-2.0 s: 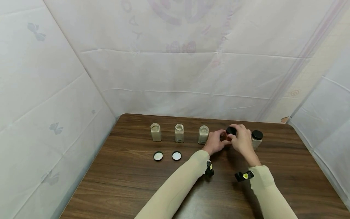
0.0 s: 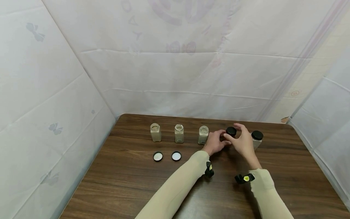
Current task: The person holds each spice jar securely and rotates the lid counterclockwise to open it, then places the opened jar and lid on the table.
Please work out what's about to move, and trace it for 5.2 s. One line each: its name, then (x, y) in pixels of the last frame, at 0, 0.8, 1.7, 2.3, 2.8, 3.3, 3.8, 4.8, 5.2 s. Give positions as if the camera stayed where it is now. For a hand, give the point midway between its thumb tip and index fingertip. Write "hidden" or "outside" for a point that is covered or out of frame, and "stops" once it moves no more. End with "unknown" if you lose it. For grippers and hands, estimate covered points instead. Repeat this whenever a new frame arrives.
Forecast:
black screw lid with white liner: (231, 131) (232, 130) (231, 131) (232, 131) (233, 129) (234, 130) (237, 133) (237, 149) (235, 152)
right hand: (226, 130) (227, 130) (225, 129) (225, 129) (227, 128) (227, 129) (231, 132) (230, 150) (228, 153)

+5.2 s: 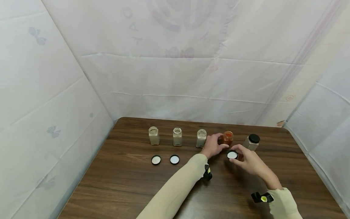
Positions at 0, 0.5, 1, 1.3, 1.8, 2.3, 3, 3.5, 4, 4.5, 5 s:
black screw lid with white liner: (232, 155) (231, 157) (228, 159) (227, 160) (224, 161) (224, 163) stops
right hand: (226, 156) (225, 158) (223, 159) (222, 160) (220, 162) (219, 164) (219, 164) (219, 164) (219, 164) (219, 163) (228, 151)

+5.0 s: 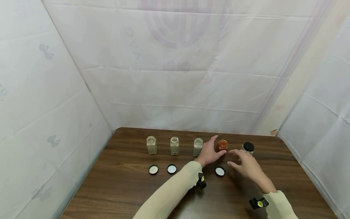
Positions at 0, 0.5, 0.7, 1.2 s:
left hand: (218, 143) (220, 140) (221, 137) (233, 138)
right hand: (224, 158) (233, 153) (237, 151) (249, 145)

